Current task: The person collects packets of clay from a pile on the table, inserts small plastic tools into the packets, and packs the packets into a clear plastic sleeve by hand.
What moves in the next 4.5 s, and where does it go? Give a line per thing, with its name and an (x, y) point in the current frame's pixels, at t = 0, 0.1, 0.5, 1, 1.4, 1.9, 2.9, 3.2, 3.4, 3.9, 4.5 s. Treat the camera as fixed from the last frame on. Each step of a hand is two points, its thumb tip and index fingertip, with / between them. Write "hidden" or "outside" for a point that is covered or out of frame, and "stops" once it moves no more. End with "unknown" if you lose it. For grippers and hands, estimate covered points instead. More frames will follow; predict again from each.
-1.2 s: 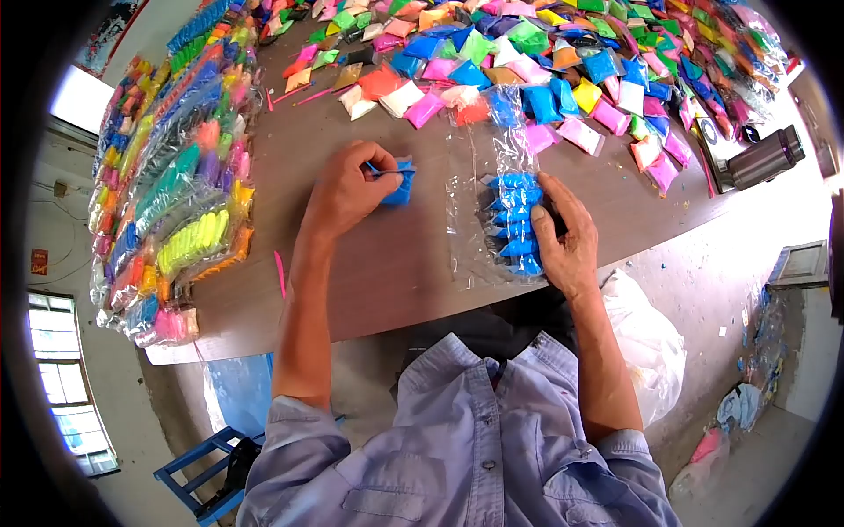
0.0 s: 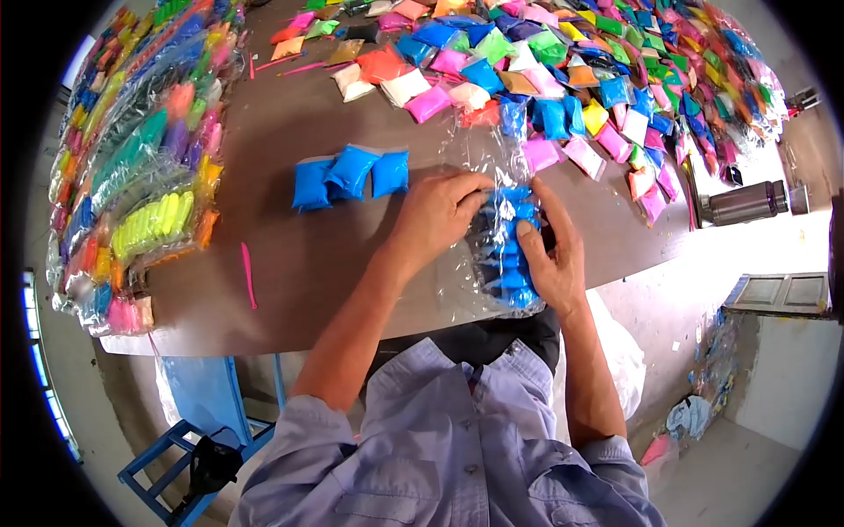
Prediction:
blue clay packet: (390, 173) (390, 173) (390, 173) (395, 188) (401, 230) (450, 181) (508, 191) stops
blue clay packet: (352, 169) (352, 169) (352, 169) (352, 169) (352, 169) (352, 169) (352, 169) (352, 169) (352, 169) (364, 147) (458, 164)
left hand: (481, 198)/(486, 183) (473, 210)/(477, 195) (467, 212)/(475, 193) (402, 223)/(404, 212) (397, 228)/(400, 200) (442, 191)/(433, 171) (484, 194)/(491, 180) (479, 193)/(482, 182) (462, 192)/(466, 177) (368, 152)/(363, 132) (442, 167)/(444, 148)

